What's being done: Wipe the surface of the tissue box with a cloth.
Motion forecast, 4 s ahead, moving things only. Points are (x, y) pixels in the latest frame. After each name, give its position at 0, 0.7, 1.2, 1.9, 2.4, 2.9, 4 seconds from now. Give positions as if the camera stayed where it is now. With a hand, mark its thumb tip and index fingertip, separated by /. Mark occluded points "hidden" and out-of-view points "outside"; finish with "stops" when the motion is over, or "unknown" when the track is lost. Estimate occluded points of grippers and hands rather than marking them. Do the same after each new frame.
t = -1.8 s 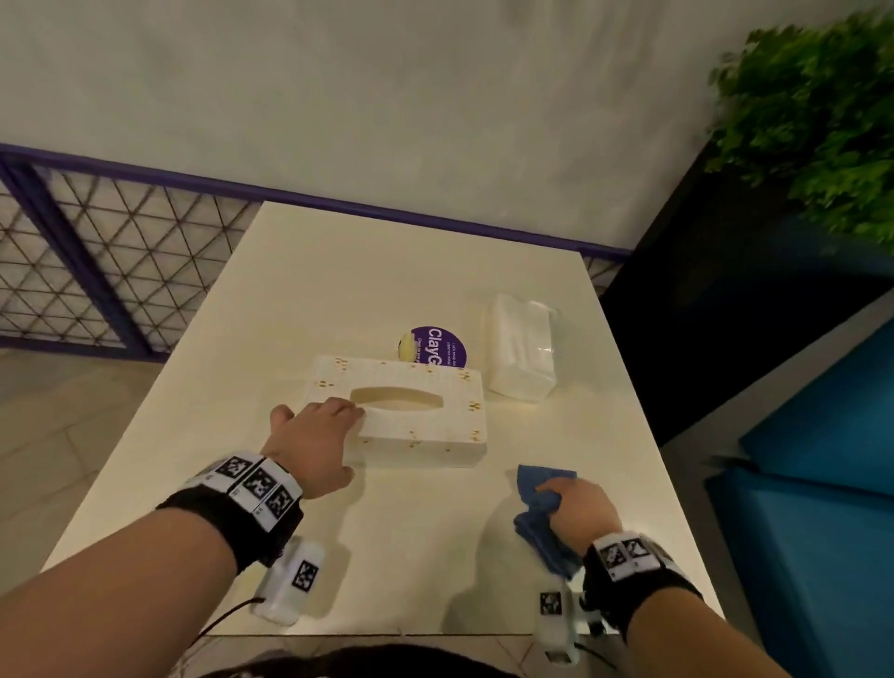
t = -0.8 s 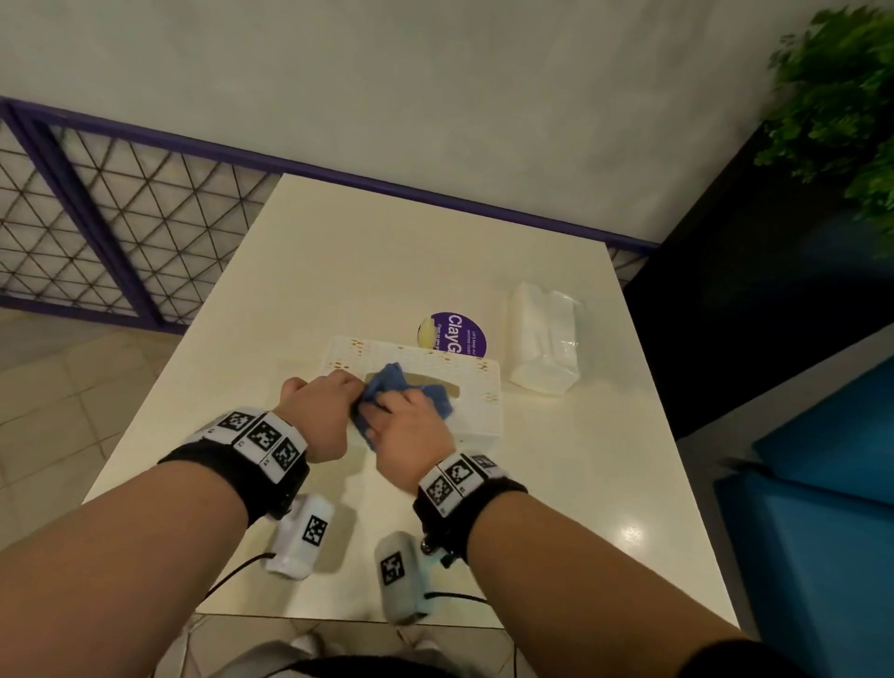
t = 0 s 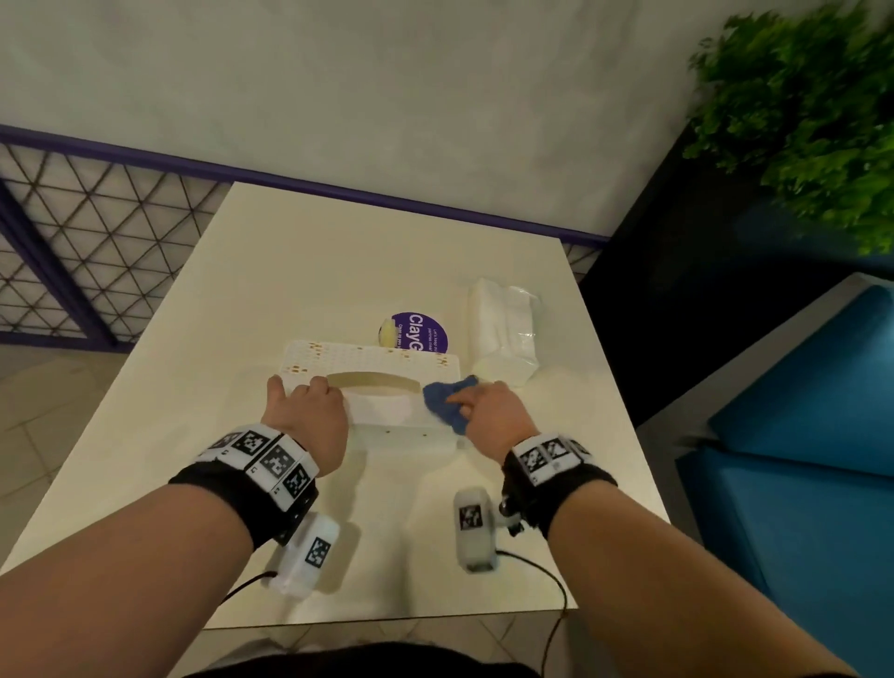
blue cloth: (448, 400) (439, 362) (435, 380) (438, 368) (468, 418) (395, 429) (405, 408)
white slotted tissue box cover: (372, 391) (367, 384) (368, 385) (373, 386) (377, 397) (395, 403) (394, 405)
left hand: (322, 428)/(331, 392) (364, 408)/(382, 397) (361, 407)/(379, 397) (360, 412)/(378, 399) (346, 411)/(380, 407) (365, 470)/(362, 419) (363, 486)/(355, 424)
right hand: (466, 410)/(453, 399) (424, 387)/(431, 353) (416, 408)/(430, 369) (422, 387)/(446, 350) (456, 407)/(466, 422) (387, 452)/(393, 431) (388, 422)/(400, 403)

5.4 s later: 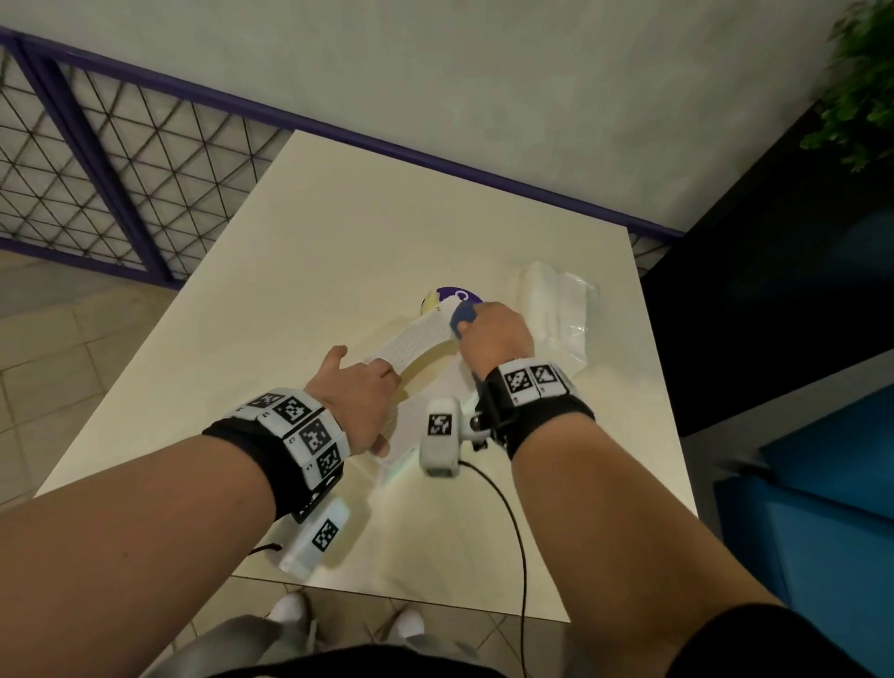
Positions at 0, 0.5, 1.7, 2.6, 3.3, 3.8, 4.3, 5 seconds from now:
blue cloth: (467, 319) (475, 327) (491, 307) (465, 323) (458, 352) (399, 398) (417, 413) (459, 364)
white slotted tissue box cover: (423, 377) (423, 374) (426, 386) (424, 387) (422, 393) (432, 388) (437, 393) (430, 399)
left hand: (396, 445)/(399, 375) (396, 446)/(396, 378) (405, 456)/(384, 385) (409, 455)/(387, 379) (399, 467)/(363, 374) (397, 476)/(362, 397) stops
right hand: (474, 335)/(474, 327) (463, 346)/(478, 317) (492, 302)/(491, 287) (452, 348)/(453, 318) (443, 381)/(444, 359) (399, 425)/(391, 387) (405, 440)/(405, 408) (447, 371)/(474, 360)

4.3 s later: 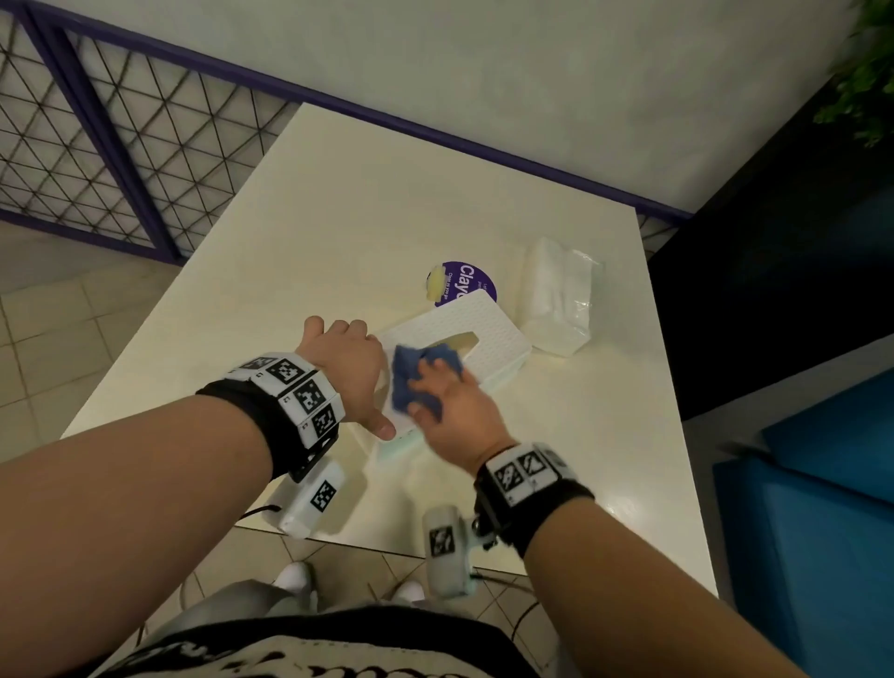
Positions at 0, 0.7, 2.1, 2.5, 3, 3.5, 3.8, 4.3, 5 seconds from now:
blue cloth: (422, 377) (464, 332) (439, 341) (525, 237) (524, 231) (497, 314) (511, 302) (502, 257) (493, 226)
white slotted tissue box cover: (441, 358) (434, 365) (461, 287) (458, 314) (458, 308) (429, 291) (416, 277) (445, 281) (448, 254)
left hand: (400, 435)/(364, 365) (402, 433)/(363, 364) (411, 311)/(435, 273) (429, 307)/(454, 274) (419, 313)/(453, 278) (451, 370)/(451, 273) (428, 331)/(422, 236) (429, 328)/(425, 248) (428, 303)/(421, 216)
right hand: (410, 403)/(410, 373) (452, 338)/(478, 330) (423, 368)/(442, 309) (503, 250)/(520, 211) (530, 204)/(533, 178) (509, 262)/(506, 281) (554, 242)/(537, 238) (513, 221)/(526, 200) (480, 199)/(474, 172)

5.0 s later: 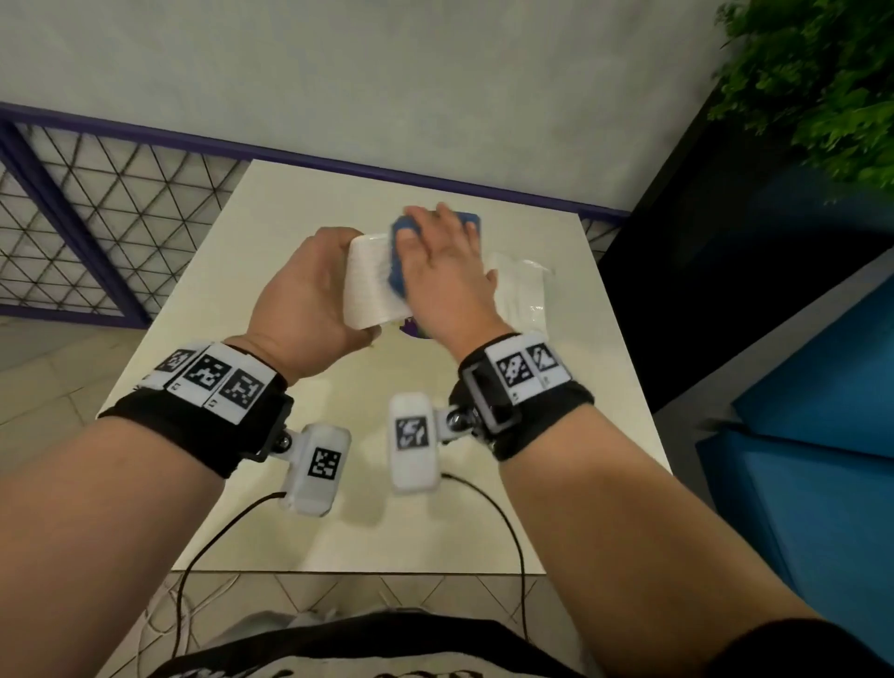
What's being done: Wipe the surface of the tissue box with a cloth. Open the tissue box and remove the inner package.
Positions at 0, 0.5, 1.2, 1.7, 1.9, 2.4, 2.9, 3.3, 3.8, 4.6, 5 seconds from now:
blue cloth: (426, 249) (442, 305) (382, 249) (387, 268) (395, 276) (355, 281) (379, 271) (467, 292) (403, 290) (367, 272) (468, 334)
white slotted tissue box cover: (391, 280) (380, 319) (392, 278) (377, 307) (379, 312) (397, 302) (392, 300) (369, 326) (347, 310) (330, 310) (359, 337)
left hand: (379, 326)/(361, 249) (376, 376)/(358, 264) (358, 333)/(337, 270) (339, 362)/(319, 291) (335, 374)/(318, 299) (355, 354)/(336, 296) (348, 356)/(333, 281) (313, 378)/(305, 290) (362, 356)/(347, 271) (323, 356)/(314, 277) (330, 377)/(337, 307)
right hand: (408, 227)/(403, 204) (418, 278)/(414, 290) (350, 262)/(356, 237) (361, 271)/(375, 246) (382, 273)/(383, 238) (339, 283)/(344, 243) (373, 268)/(377, 238) (447, 273)/(456, 289) (406, 253)/(416, 238) (377, 238)/(389, 221) (471, 294)/(459, 313)

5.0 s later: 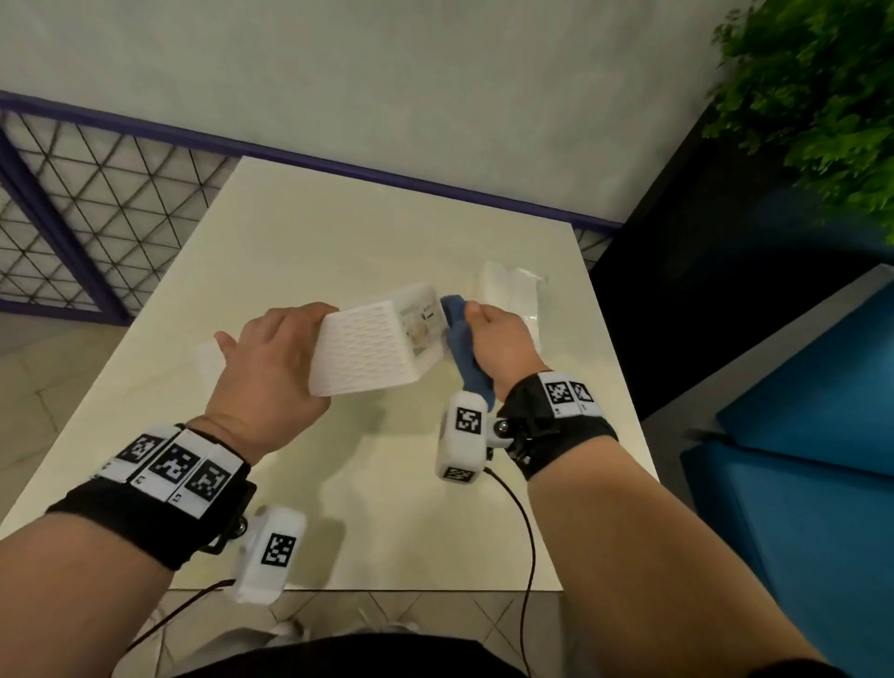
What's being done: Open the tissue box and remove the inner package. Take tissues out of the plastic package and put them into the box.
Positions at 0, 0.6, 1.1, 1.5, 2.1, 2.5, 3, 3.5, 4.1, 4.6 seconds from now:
blue cloth: (465, 347) (498, 443) (484, 469) stops
white slotted tissue box cover: (352, 347) (323, 384) (333, 367) (324, 357) (319, 362) (368, 338) (385, 271) (368, 281) (362, 292) (362, 292)
white tissue box base tray: hidden hidden hidden hidden (312, 386) (310, 393) (316, 402) (358, 404) stops
clear plastic tissue package: (513, 298) (513, 298) (513, 298) (513, 298) (513, 298) (513, 298) (513, 298) (513, 298) (508, 304) (423, 292)
left hand: (321, 388)/(331, 316) (328, 429)/(372, 365) (320, 406)/(273, 342) (345, 368)/(352, 363) (349, 385)/(364, 370) (324, 375)/(334, 379) (321, 429)/(321, 456) (307, 481)/(304, 410) (303, 488)/(303, 430) (341, 384)/(308, 331)
right hand: (468, 305)/(455, 323) (510, 421)/(508, 381) (348, 390)/(361, 347) (340, 385)/(356, 328) (345, 410)/(337, 340) (374, 381)/(391, 306) (419, 318)/(397, 275) (400, 332)/(378, 286) (496, 334)/(542, 316) (459, 351)/(488, 289)

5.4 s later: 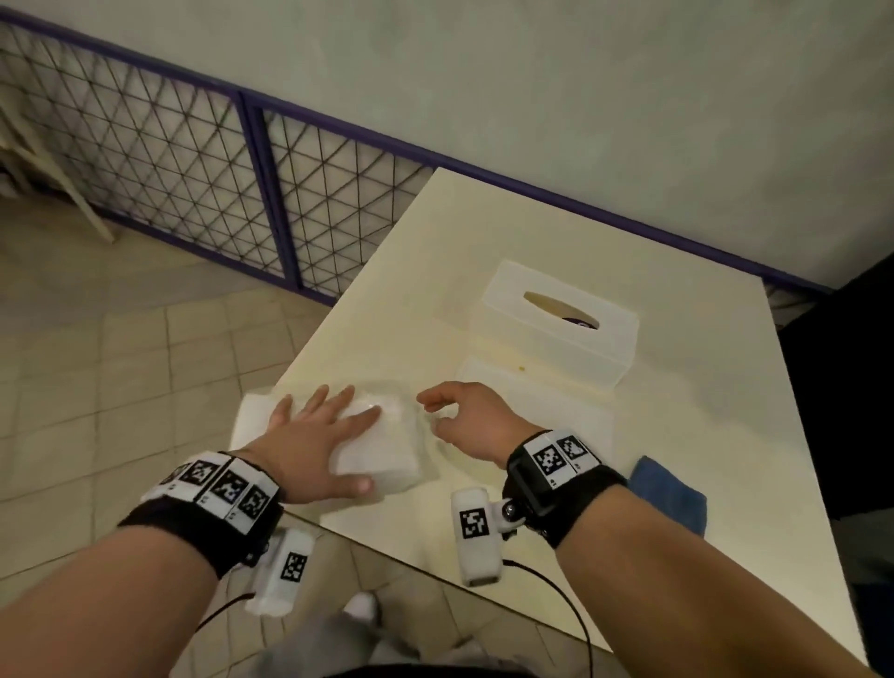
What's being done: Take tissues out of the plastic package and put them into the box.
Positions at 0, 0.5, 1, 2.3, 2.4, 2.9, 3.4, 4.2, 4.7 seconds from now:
clear plastic tissue package: (335, 440) (328, 446) (320, 443) (330, 439) (346, 433) (346, 433) (346, 433) (346, 433) (357, 433)
stack of white tissues: hidden hidden hidden (471, 397) (514, 369) (577, 379) (552, 424) (543, 419) (539, 420)
left hand: (376, 490)/(378, 405) (380, 481)/(365, 388) (375, 491)/(351, 391) (390, 480)/(344, 386) (432, 429)/(374, 345) (546, 391)/(520, 360) (490, 425)/(505, 389) (482, 377)/(464, 348) (346, 507)/(352, 377)
right hand: (437, 421)/(419, 395) (373, 432)/(388, 419) (415, 394)/(410, 376) (509, 359)/(517, 336) (546, 339)/(547, 318) (639, 379)/(650, 360) (599, 458)/(611, 420) (611, 421)/(627, 403) (411, 423)/(403, 389)

